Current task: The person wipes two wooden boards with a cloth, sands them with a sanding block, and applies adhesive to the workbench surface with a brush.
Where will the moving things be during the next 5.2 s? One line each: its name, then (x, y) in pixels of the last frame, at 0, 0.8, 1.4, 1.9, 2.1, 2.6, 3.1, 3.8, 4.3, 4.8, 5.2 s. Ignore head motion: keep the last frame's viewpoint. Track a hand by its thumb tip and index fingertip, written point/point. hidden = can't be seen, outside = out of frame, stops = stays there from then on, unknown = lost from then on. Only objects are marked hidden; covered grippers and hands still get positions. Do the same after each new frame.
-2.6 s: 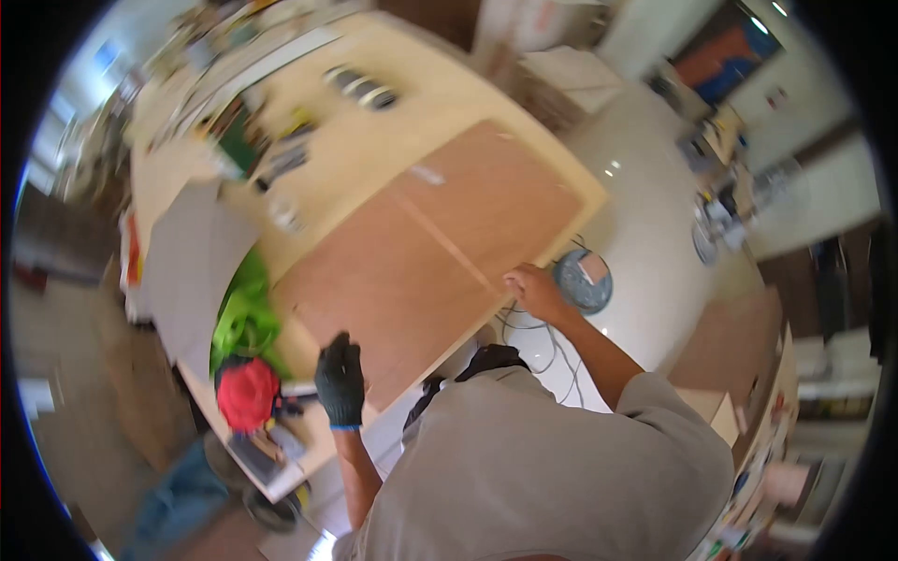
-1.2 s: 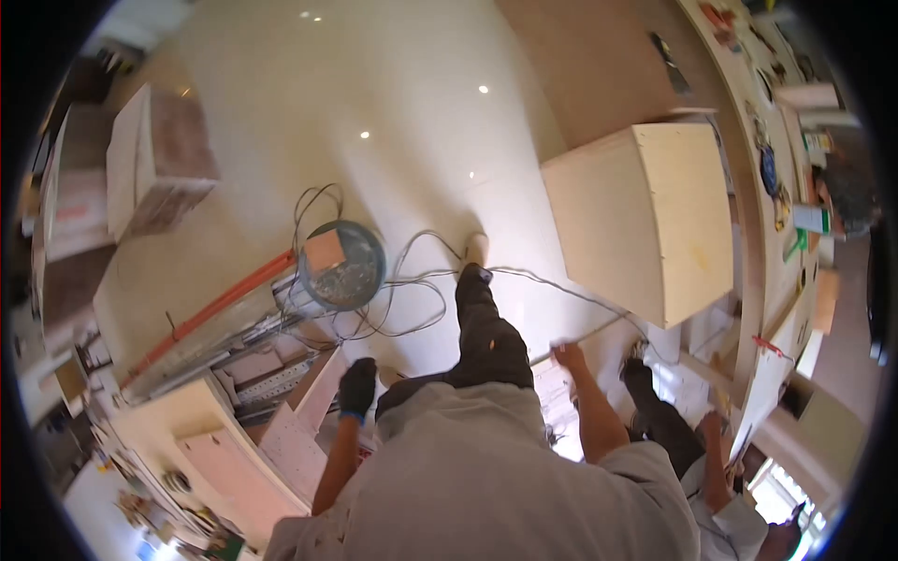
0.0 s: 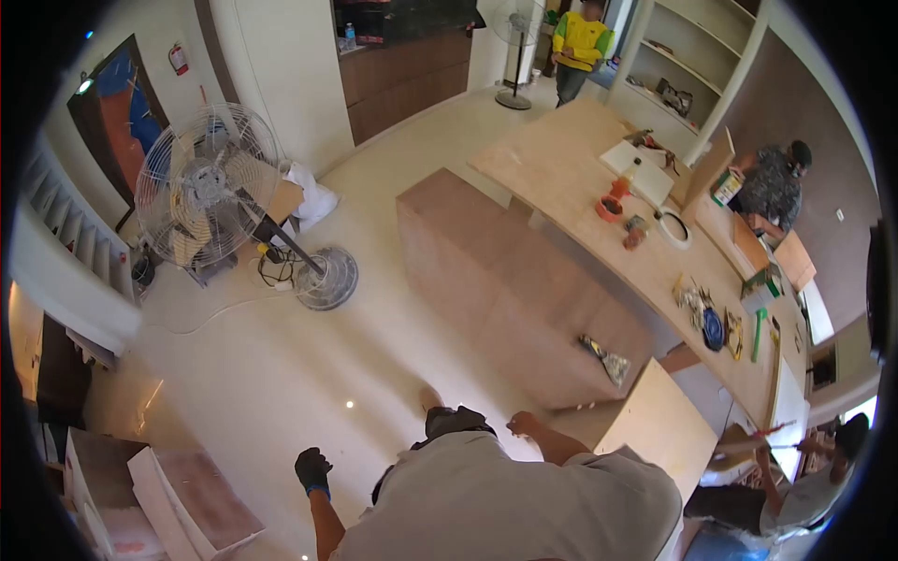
left hand: (317, 450)/(320, 452) (341, 480)/(342, 481) (529, 482)/(533, 475) (571, 558)/(569, 554) outside outside unknown
right hand: (506, 424)/(512, 428) (411, 330)/(403, 334) (313, 452)/(314, 446) outside outside outside outside unknown

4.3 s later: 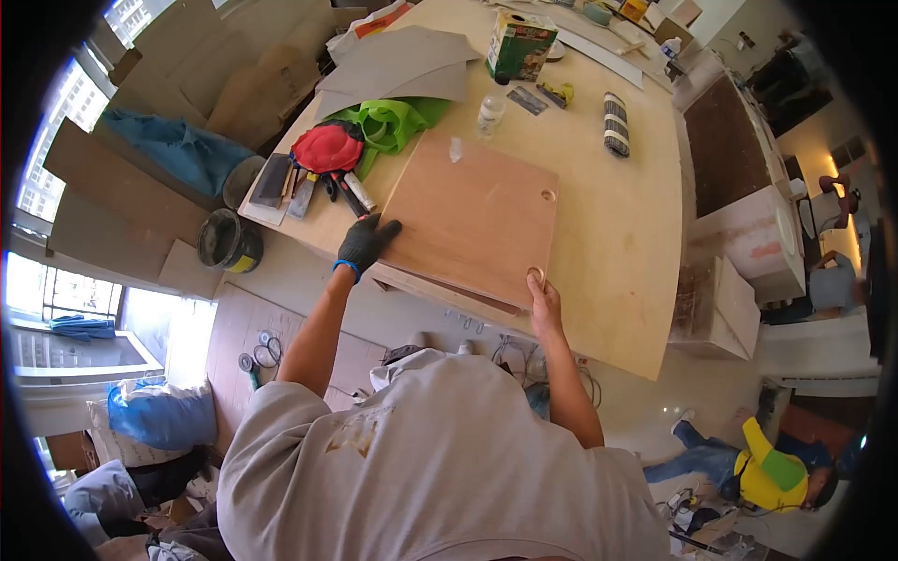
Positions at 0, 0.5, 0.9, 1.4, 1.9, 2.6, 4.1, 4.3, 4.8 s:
gray fabric-wrapped block with tape bands: (616, 123) (616, 123) (616, 123) (616, 123) (615, 116) (460, 168) (450, 176) stops
gray and yellow sandpaper pieces: (540, 97) (540, 97) (540, 97) (540, 97) (540, 97) (540, 97) (549, 89) (554, 84) (636, 121)
left hand: (401, 224)/(389, 222) (379, 251)/(367, 257) (365, 246)/(360, 250) (464, 223)/(458, 201) (474, 215)/(471, 194) stops
right hand: (529, 278)/(527, 277) (517, 280)/(530, 277) (511, 277)/(525, 270) (542, 168)/(545, 167) (600, 137)/(630, 134) (492, 194)/(489, 155) (552, 96)/(556, 91) (555, 98)/(562, 88) (636, 128)/(642, 127)

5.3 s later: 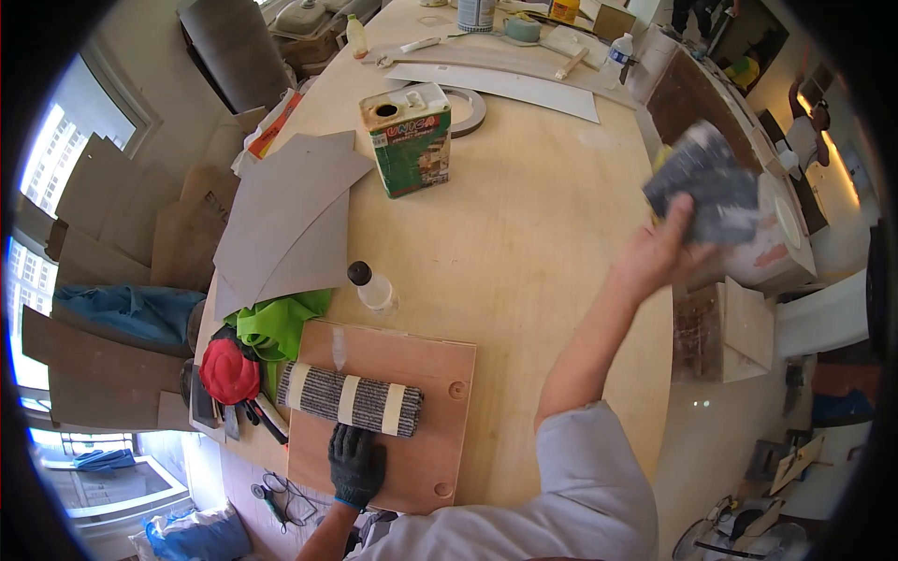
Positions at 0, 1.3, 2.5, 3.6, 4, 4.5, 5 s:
gray and yellow sandpaper pieces: (704, 189) hidden (428, 121) (428, 121) (428, 121) hidden hidden
green adhesive tin: (408, 139) (408, 139) (384, 193) (376, 193) stops
left hand: (379, 450)/(371, 430) (376, 445)/(369, 430) (374, 446)/(366, 428) (368, 455)/(357, 435) (368, 457)/(356, 436) (367, 460)/(357, 444) (325, 541)/(330, 540)
right hand: (683, 195)/(723, 200) (462, 123)/(464, 118) (393, 238)/(450, 181) (396, 283)/(411, 247) (394, 260)/(403, 231) (386, 456)/(390, 443) (331, 559)/(327, 551)

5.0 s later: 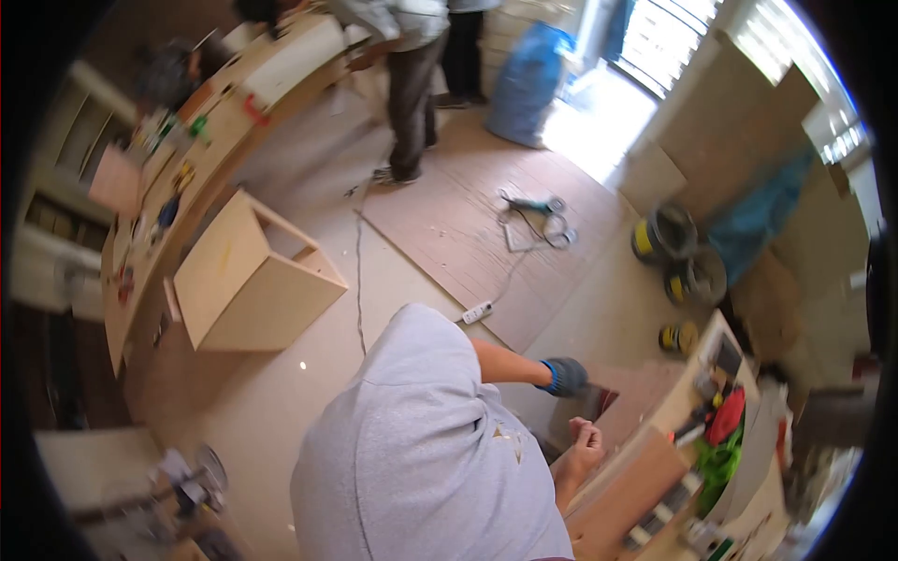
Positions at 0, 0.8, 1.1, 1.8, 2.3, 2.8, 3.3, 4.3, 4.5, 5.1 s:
yellow paintbrush with black-tipped handle: hidden (177, 179) (177, 179) (177, 179) (177, 179) (177, 179) (124, 250) (235, 498) (288, 552) outside
left hand: (579, 391)/(571, 387) (355, 443)/(360, 448) (300, 435)/(314, 441) (294, 461)/(305, 462) (224, 432)/(234, 436) (208, 436)/(218, 442) (190, 418)/(196, 415) (256, 490)/(272, 504) (392, 533)/(415, 529) (539, 559)/(548, 548)
right hand: (588, 425)/(589, 417) (513, 381)/(512, 379) (446, 325)/(446, 322) (172, 242)/(178, 240) (183, 189)/(187, 185) (192, 178)/(198, 176) (140, 241)/(144, 240) (242, 500)/(244, 497) (296, 556)/(293, 548) outside

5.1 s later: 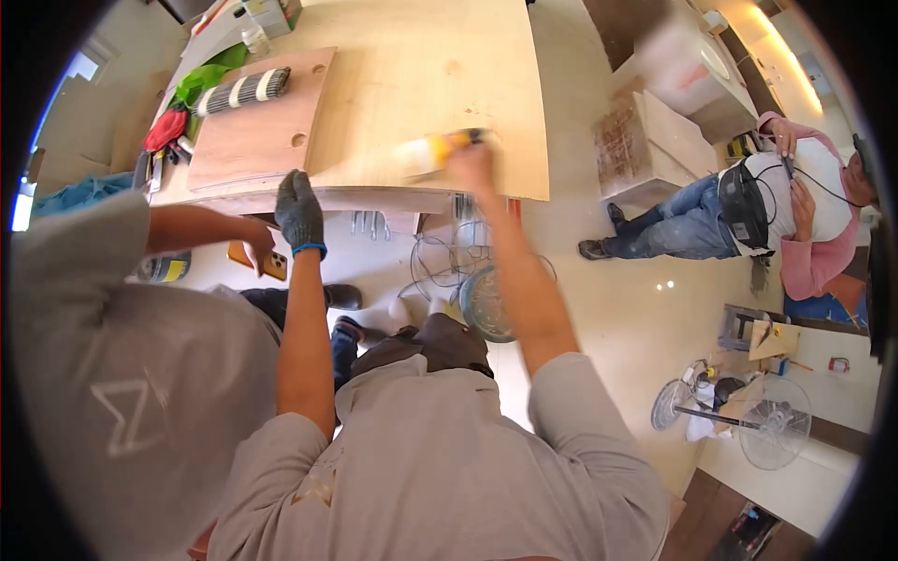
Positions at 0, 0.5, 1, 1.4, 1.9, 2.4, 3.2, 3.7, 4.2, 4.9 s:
yellow paintbrush with black-tipped handle: (439, 149) (350, 134) (390, 103) (508, 75) (557, 57) (533, 23) outside outside outside outside
left hand: (299, 174)/(296, 172) (304, 95)/(295, 99) (271, 120)/(254, 123) (276, 114)/(265, 107) (318, 86)/(318, 73) (343, 50)/(331, 37) stops
right hand: (463, 144)/(468, 153) (365, 129)/(366, 129) (416, 103)/(416, 106) (506, 88)/(510, 88) (552, 45)/(560, 59) (528, 24)/(531, 29) outside outside (484, 0)/(485, 5) outside

